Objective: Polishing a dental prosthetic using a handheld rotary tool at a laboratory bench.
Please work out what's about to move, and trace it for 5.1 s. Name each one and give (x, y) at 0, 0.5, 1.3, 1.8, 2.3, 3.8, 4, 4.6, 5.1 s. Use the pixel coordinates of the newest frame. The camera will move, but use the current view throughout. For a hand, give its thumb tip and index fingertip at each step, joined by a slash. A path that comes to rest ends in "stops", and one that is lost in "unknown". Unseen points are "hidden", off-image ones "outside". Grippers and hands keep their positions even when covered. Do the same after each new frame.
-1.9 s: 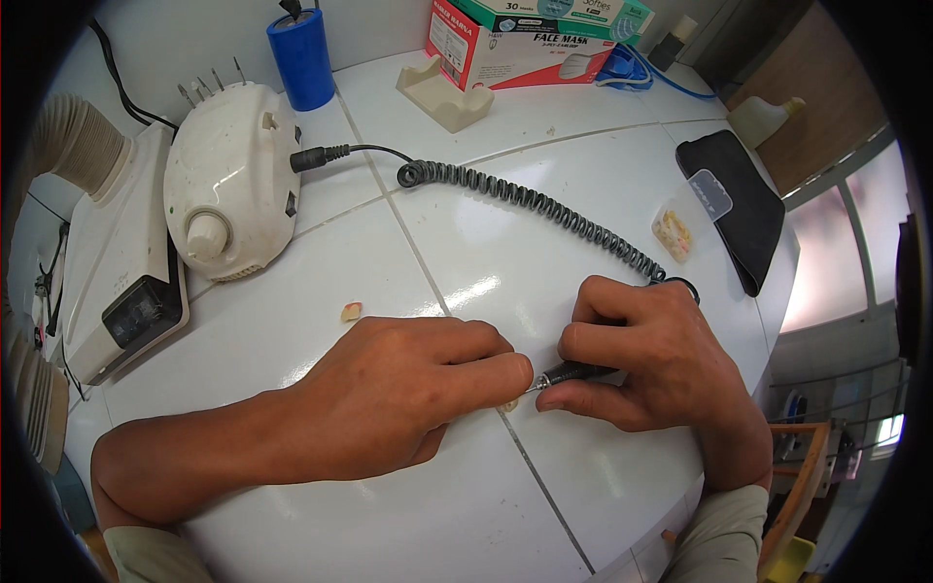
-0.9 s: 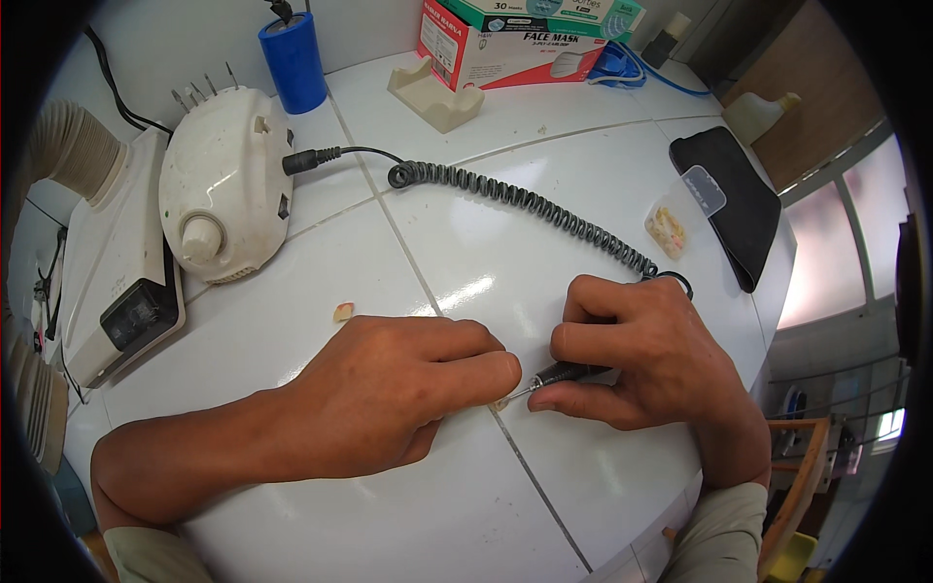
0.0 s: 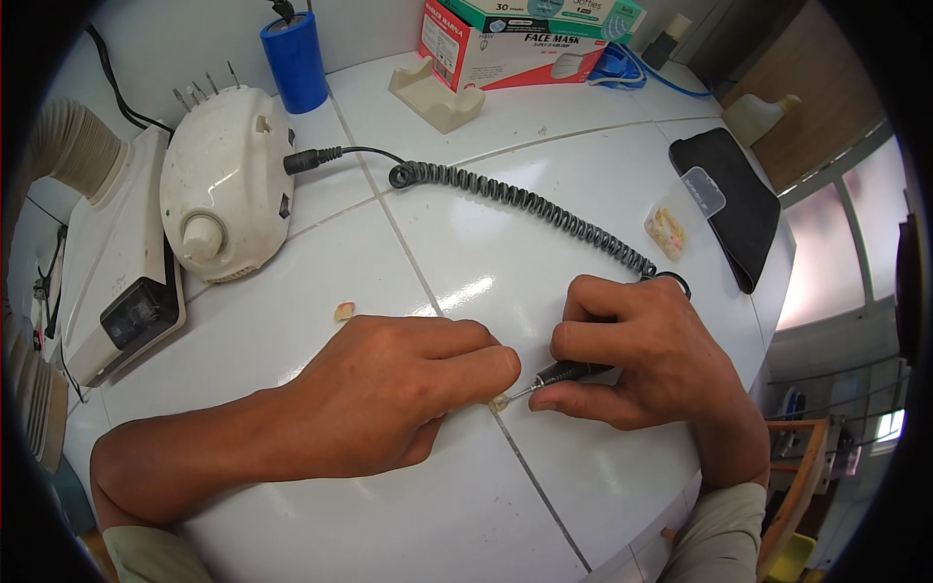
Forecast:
black rotary handpiece with coiled cord: (573, 370) (575, 369) (584, 343) (573, 346) (574, 347) (576, 352) (572, 352) (572, 352) (579, 346)
left hand: (438, 393)/(470, 390) (446, 385)/(466, 377) (478, 389)/(465, 371) (473, 389)/(462, 371) (478, 387)/(458, 374) (464, 385)/(459, 379) (457, 387)/(458, 380) (457, 388)/(460, 379) (450, 386)/(460, 376)
right hand: (537, 403)/(569, 361) (537, 408)/(571, 362) (541, 374)/(584, 337) (534, 374)/(572, 339) (537, 376)/(571, 340) (541, 377)/(576, 347) (540, 377)/(574, 350) (539, 377)/(574, 349) (546, 369)/(584, 338)

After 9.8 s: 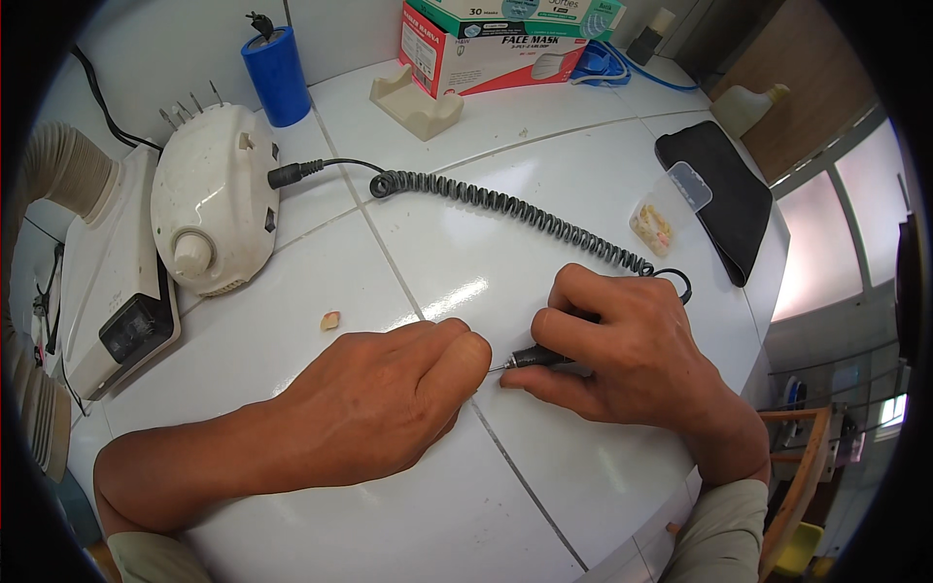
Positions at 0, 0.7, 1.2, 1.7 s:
black rotary handpiece with coiled cord: hidden (556, 356) (556, 353) (565, 332)
small beige dental prosthetic: hidden (477, 383) (477, 381) (476, 363)
left hand: (453, 393)/(446, 381) (450, 395)/(453, 381) (446, 398)/(455, 377) (450, 378)/(451, 350)

